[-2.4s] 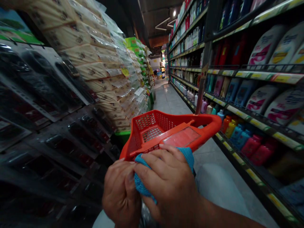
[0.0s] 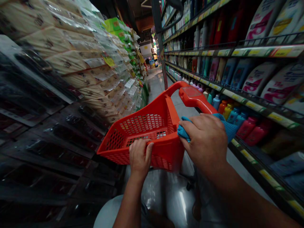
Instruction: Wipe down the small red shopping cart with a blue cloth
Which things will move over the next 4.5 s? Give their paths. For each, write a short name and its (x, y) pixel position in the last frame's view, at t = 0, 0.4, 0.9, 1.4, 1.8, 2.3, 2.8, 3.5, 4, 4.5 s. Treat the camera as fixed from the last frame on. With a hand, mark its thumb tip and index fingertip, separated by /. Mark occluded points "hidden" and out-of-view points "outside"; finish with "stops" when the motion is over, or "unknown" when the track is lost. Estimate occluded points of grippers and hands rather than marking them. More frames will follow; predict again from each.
small red shopping cart: (150, 132) (145, 135) (143, 131) (145, 127) (145, 127) (146, 127) (144, 126) (147, 127) (148, 127) (149, 125)
blue cloth: (202, 128) (184, 125) (186, 123) (180, 128) (176, 136) (183, 140) (152, 146) (173, 136) (174, 144) (163, 155)
left hand: (150, 144)/(151, 143) (147, 146)/(143, 153) (153, 141)/(149, 148) (154, 137)/(149, 144) (154, 135)/(149, 142) (156, 132)/(152, 137) (130, 156)/(131, 158) (138, 153)/(138, 158) (141, 151)/(141, 157) (150, 150)/(149, 154)
right hand: (178, 129)/(178, 127) (177, 127)/(172, 121) (178, 127)/(183, 121) (175, 136)/(176, 127) (177, 144)/(175, 136) (183, 142)/(188, 135) (155, 155)/(151, 147) (172, 139)/(174, 132) (172, 146)/(174, 140) (162, 157)/(165, 150)

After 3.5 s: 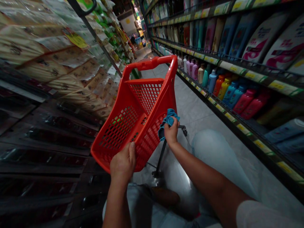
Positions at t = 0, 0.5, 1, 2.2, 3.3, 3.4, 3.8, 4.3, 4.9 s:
small red shopping cart: (137, 117) (138, 116) (139, 114) (142, 110) (140, 110) (140, 111) (146, 107) (145, 106) (135, 116)
blue cloth: (168, 122) (170, 129) (160, 142) (176, 142) (171, 142) (170, 142) (185, 137) (187, 133) (188, 132)
left hand: (131, 146)/(133, 150) (134, 144)/(135, 148) (143, 141)/(144, 144) (153, 144)/(151, 143) (146, 142)/(146, 145) (147, 141)/(147, 144) (169, 142)/(169, 135) (170, 130)/(166, 125) (143, 126)/(143, 125)
right hand: (167, 125)/(169, 118) (168, 132)/(169, 126) (159, 145)/(161, 138) (173, 146)/(176, 139) (168, 143)/(169, 136) (166, 143)/(168, 137) (177, 139)/(182, 134) (182, 137)/(186, 132) (183, 131)/(189, 126)

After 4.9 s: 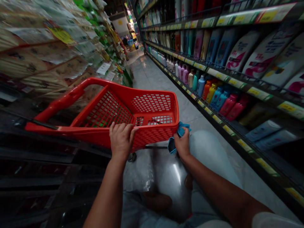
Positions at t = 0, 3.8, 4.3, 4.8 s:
small red shopping cart: (126, 117) hidden hidden (111, 142)
blue cloth: (180, 133) (136, 147) (137, 147) (148, 147)
right hand: (176, 132)/(180, 127) (133, 166)/(129, 159) (138, 164)/(133, 159) (148, 166)/(144, 160)

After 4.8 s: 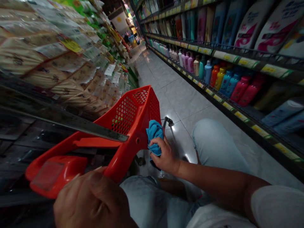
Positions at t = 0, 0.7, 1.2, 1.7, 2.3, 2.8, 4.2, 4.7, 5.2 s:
small red shopping cart: (121, 130) (120, 129) (98, 136) (100, 137) (117, 130) (118, 127) (136, 111) (138, 111) (140, 110)
blue cloth: (155, 136) (160, 138) (144, 138) (140, 156) (167, 109) (155, 109) (159, 121) (156, 119) (172, 112)
left hand: (98, 177)/(111, 176) (99, 179)/(113, 176) (141, 169)/(134, 152) (128, 174)/(119, 153) (120, 174)/(97, 154) (124, 177)/(109, 160) (147, 164)/(132, 137) unknown
right hand: (156, 152)/(152, 147) (157, 148)/(154, 130) (152, 157)/(125, 146) (146, 197)/(118, 181) (160, 119)/(154, 114) (154, 121)/(135, 108) (147, 148)/(131, 134) (151, 129)/(142, 119) (165, 122)/(156, 118)

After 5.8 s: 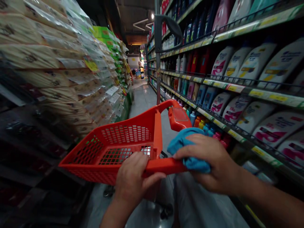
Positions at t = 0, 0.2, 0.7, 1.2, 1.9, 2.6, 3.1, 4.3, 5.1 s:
small red shopping cart: (128, 146) (129, 147) (132, 145) (135, 139) (137, 140) (125, 156) (114, 167) (130, 156) (135, 144)
blue cloth: (190, 149) (198, 140) (198, 138) (183, 141) (168, 181) (186, 142) (152, 121) (177, 139) (167, 149)
left hand: (167, 175)/(150, 164) (165, 171)/(153, 159) (149, 158)/(144, 150) (152, 147)/(149, 146) (150, 146)/(148, 146) (158, 156)/(154, 165) (159, 162)/(156, 168) (121, 180)/(112, 190) (128, 177)/(127, 175)
right hand: (186, 158)/(175, 156) (196, 149)/(187, 145) (184, 153)/(175, 147) (175, 149)/(179, 142) (170, 168)/(173, 162) (171, 137)/(164, 136) (145, 116)/(140, 115) (172, 147)/(171, 140) (166, 152)/(168, 144)

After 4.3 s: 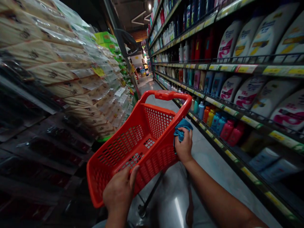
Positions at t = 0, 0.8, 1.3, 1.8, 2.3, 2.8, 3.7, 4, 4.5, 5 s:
small red shopping cart: (140, 149) (144, 139) (144, 137) (144, 135) (145, 133) (148, 132) (152, 134) (152, 132) (150, 130) (144, 129)
blue cloth: (182, 130) (174, 141) (170, 145) (171, 142) (161, 146) (161, 163) (168, 174) (172, 170) (177, 167) (166, 170)
left hand: (134, 169)/(129, 177) (140, 167)/(140, 165) (140, 167)/(138, 167) (143, 164)/(141, 164) (147, 160)/(145, 160) (149, 162)/(148, 153) (146, 183)/(142, 178) (153, 177)/(147, 178) (165, 163)/(159, 164) (142, 163)/(139, 171)
right hand: (178, 139)/(175, 132) (173, 144)/(175, 137) (171, 143)/(173, 136) (172, 141)/(173, 136) (161, 151)/(162, 146) (161, 161)/(163, 156) (168, 168)/(169, 162) (172, 166)/(173, 162) (178, 162)/(180, 159) (168, 166)/(170, 159)

